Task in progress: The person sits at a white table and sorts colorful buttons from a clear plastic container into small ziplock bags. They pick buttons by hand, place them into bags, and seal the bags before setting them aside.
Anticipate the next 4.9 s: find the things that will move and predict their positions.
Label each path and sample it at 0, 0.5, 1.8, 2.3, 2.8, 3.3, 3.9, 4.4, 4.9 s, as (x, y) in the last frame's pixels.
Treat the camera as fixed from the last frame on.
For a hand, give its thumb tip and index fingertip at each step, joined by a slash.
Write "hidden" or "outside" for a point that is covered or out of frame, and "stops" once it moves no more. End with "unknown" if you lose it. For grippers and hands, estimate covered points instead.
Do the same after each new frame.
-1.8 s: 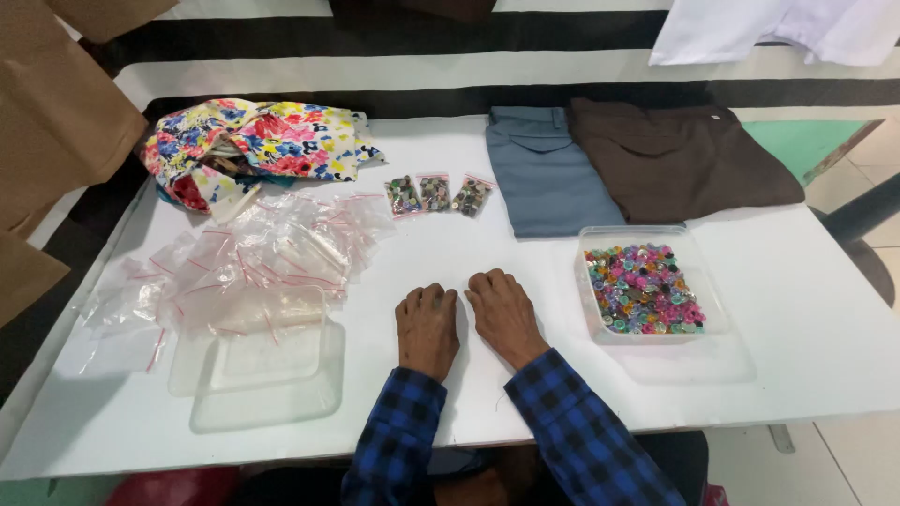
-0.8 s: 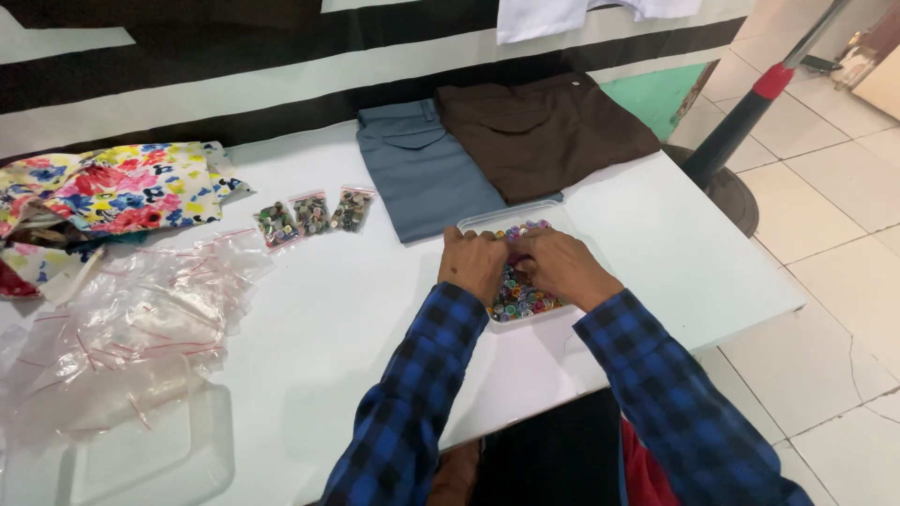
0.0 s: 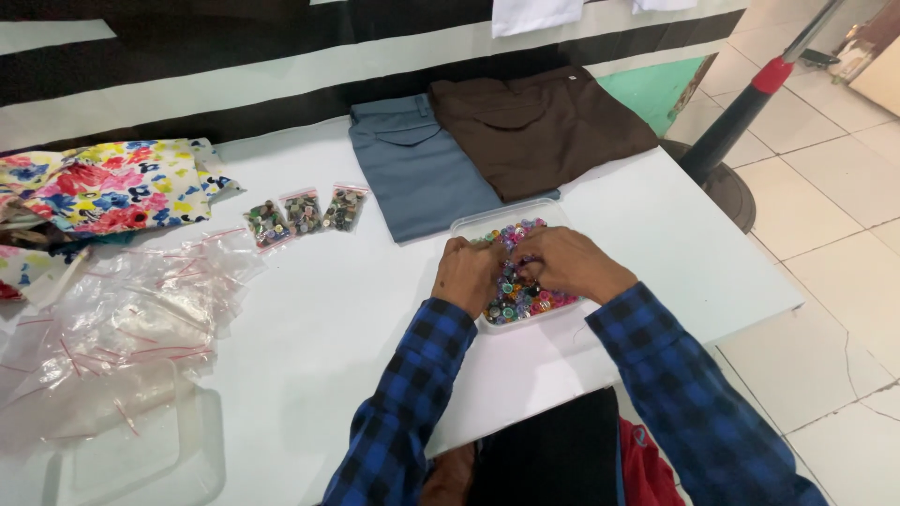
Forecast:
left hand: (492, 270)/(502, 263) (495, 270)/(499, 258) (499, 270)/(500, 253) (487, 257)/(491, 252) (480, 254)/(484, 251) (487, 264)/(483, 263) (358, 338)/(355, 336) (342, 359)/(337, 354) (340, 361)/(337, 351)
right hand: (526, 267)/(517, 266) (546, 253)/(532, 254) (529, 265)/(526, 270) (513, 262)/(507, 262) (497, 267)/(490, 270) (496, 265)/(488, 255) (359, 336)/(346, 326) (338, 358)/(329, 350) (339, 365)/(327, 338)

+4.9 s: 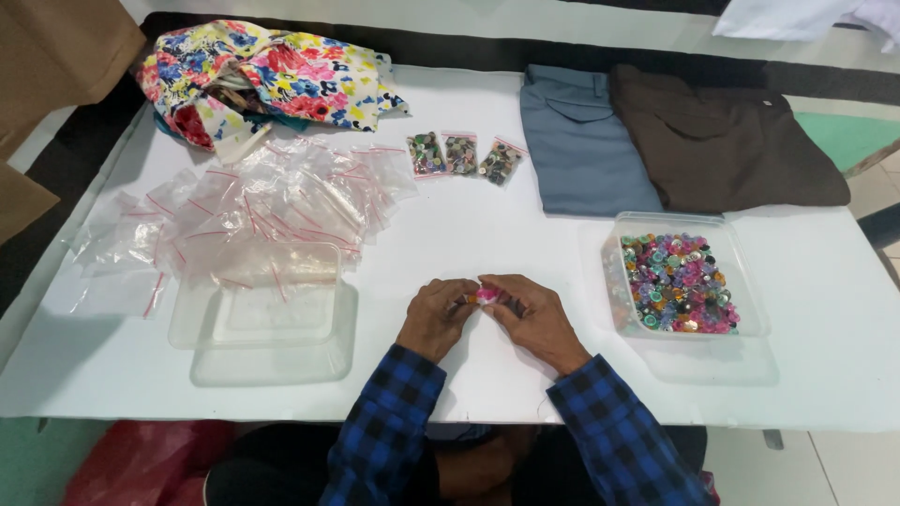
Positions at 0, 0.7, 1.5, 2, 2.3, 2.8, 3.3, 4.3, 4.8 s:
left hand: (473, 303)/(477, 293) (472, 299)/(474, 295) (498, 295)/(491, 288) (525, 286)/(521, 283) (567, 284)/(568, 279) (641, 289)/(649, 287) (631, 277)/(639, 279) (637, 282)/(650, 273) (653, 272)/(655, 263)
right hand: (484, 306)/(481, 277) (487, 302)/(481, 285) (502, 296)/(497, 284) (532, 287)/(530, 271) (565, 278)/(562, 268) (676, 268)/(672, 254) (654, 293)/(654, 281) (671, 281)/(660, 264) (676, 263)/(672, 250)

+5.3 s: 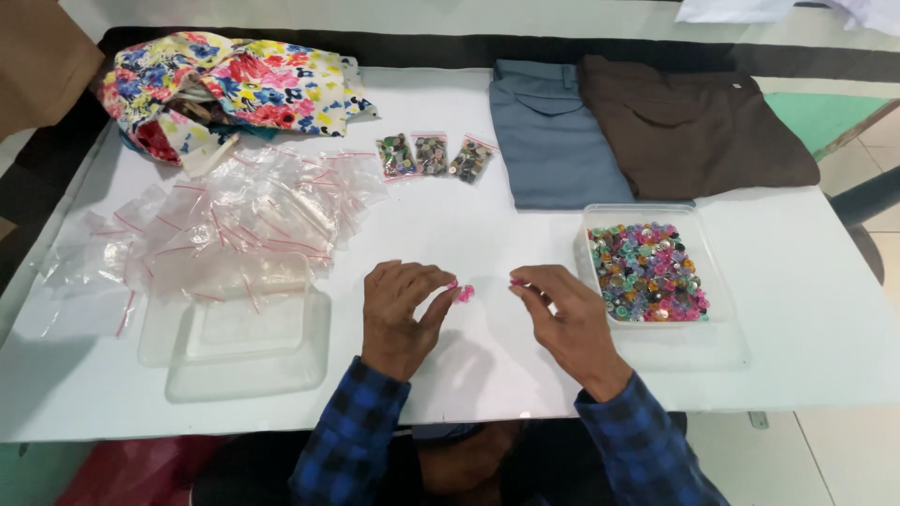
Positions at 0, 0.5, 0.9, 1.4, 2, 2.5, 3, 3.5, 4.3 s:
pink button: (515, 282) (467, 300) stops
pink button: (454, 284) (452, 304) stops
left hand: (459, 290)/(454, 278) (449, 312)/(451, 300) (453, 310)/(450, 294) (495, 301)/(489, 283) (598, 270)/(603, 257) (596, 255)/(602, 248) (605, 249)/(610, 243) (609, 253)/(615, 240) (609, 259)/(616, 248)
right hand: (515, 284)/(510, 278) (467, 305)/(465, 291) (467, 302)/(467, 284) (622, 269)/(618, 261) (641, 249)/(645, 252) (628, 257)/(625, 263) (634, 248)/(637, 254) (645, 246)/(642, 250) (652, 260)/(641, 263)

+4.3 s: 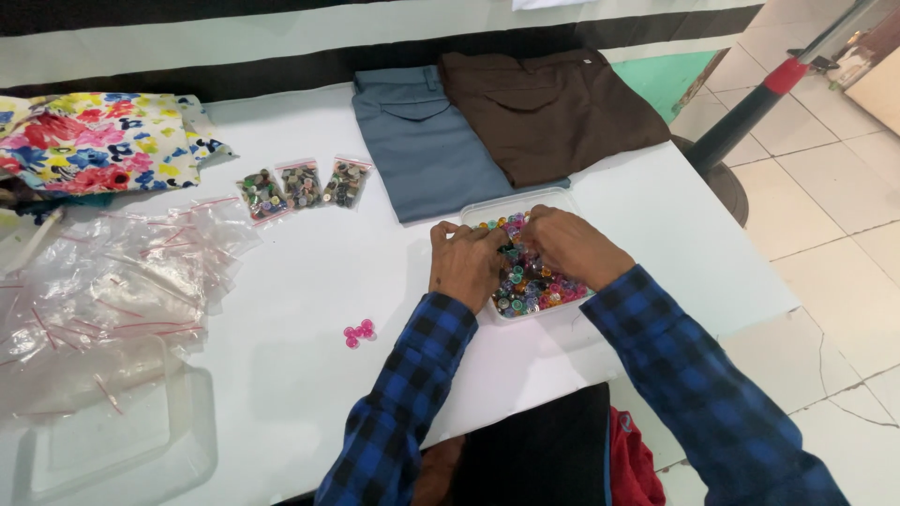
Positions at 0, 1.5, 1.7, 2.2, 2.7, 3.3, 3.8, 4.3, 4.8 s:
pink button: hidden hidden (414, 296) (355, 347) (362, 349) (363, 350) (360, 350) hidden hidden
pink button: hidden hidden (407, 299) (346, 351) (344, 352) (345, 357) (343, 357) hidden hidden
left hand: (498, 257)/(501, 246) (482, 268)/(476, 260) (413, 303)/(404, 299) (342, 361)/(341, 355) (348, 358)/(339, 338) (351, 364)/(338, 338) (348, 363)/(337, 340) (260, 346)/(252, 335) (232, 351)/(228, 343)
right hand: (539, 248)/(531, 253) (475, 264)/(476, 247) (415, 297)/(414, 287) (360, 353)/(355, 337) (361, 360)/(355, 319) (359, 360)/(351, 322) (357, 362)/(347, 324) (304, 336)/(301, 316) (184, 290)/(166, 294)

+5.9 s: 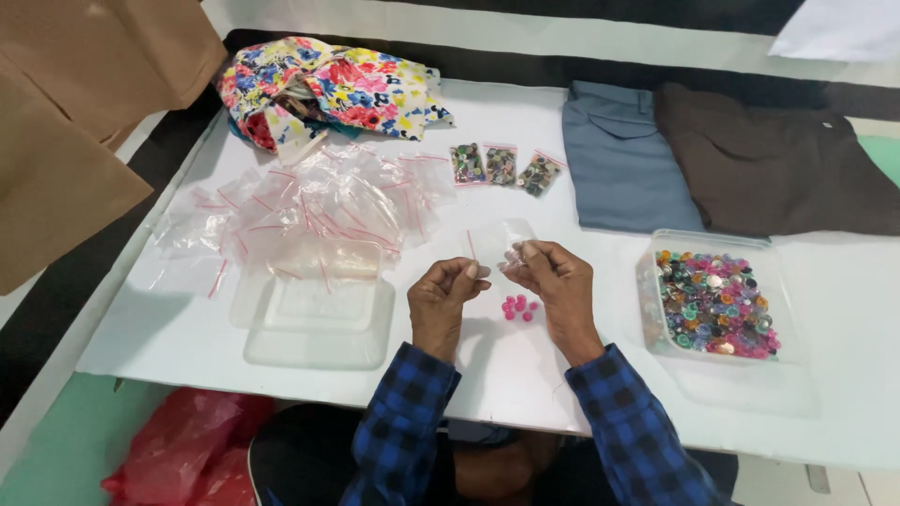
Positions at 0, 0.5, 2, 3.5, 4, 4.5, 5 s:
small clear ziplock bag: (499, 243) (508, 255) (511, 275) (484, 286) stops
left hand: (476, 267)/(474, 262) (494, 272)/(484, 275) (497, 290)/(495, 285) (476, 294)/(481, 279) (474, 293)/(475, 285) (480, 294)/(480, 282) (474, 289)/(472, 279)
right hand: (526, 247)/(516, 244) (535, 256)/(558, 232) (528, 288)/(518, 284) (532, 313)/(523, 301) (541, 310)/(533, 299) (518, 288)/(516, 273) (526, 288)/(522, 268)

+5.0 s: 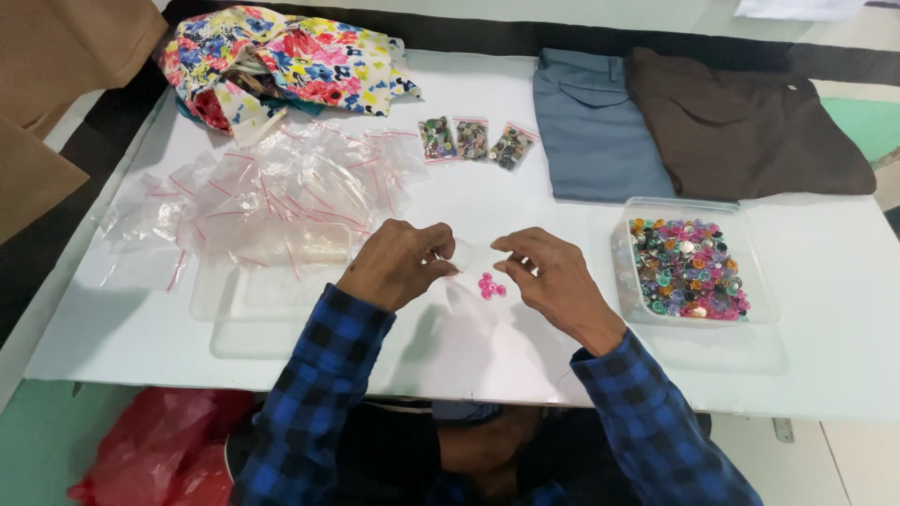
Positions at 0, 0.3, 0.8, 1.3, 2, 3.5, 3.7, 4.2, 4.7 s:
small clear ziplock bag: (454, 261) (456, 260) (457, 270) (448, 261) (452, 269) (457, 259) (457, 263) (470, 264) (473, 249)
left hand: (446, 268)/(444, 257) (447, 271)/(444, 260) (455, 275)/(452, 261) (440, 270)/(436, 258) (447, 274)/(445, 263) (450, 265)/(445, 253) (450, 266)/(446, 253) (466, 264)/(456, 253) (476, 227)/(464, 215)
right hand: (500, 264)/(495, 244) (499, 288)/(493, 276) (489, 263)/(482, 250) (491, 290)/(487, 272) (479, 262)/(476, 248) (534, 251)/(525, 244) (514, 241)/(510, 228) (479, 260)/(481, 214) (484, 240)/(483, 198)

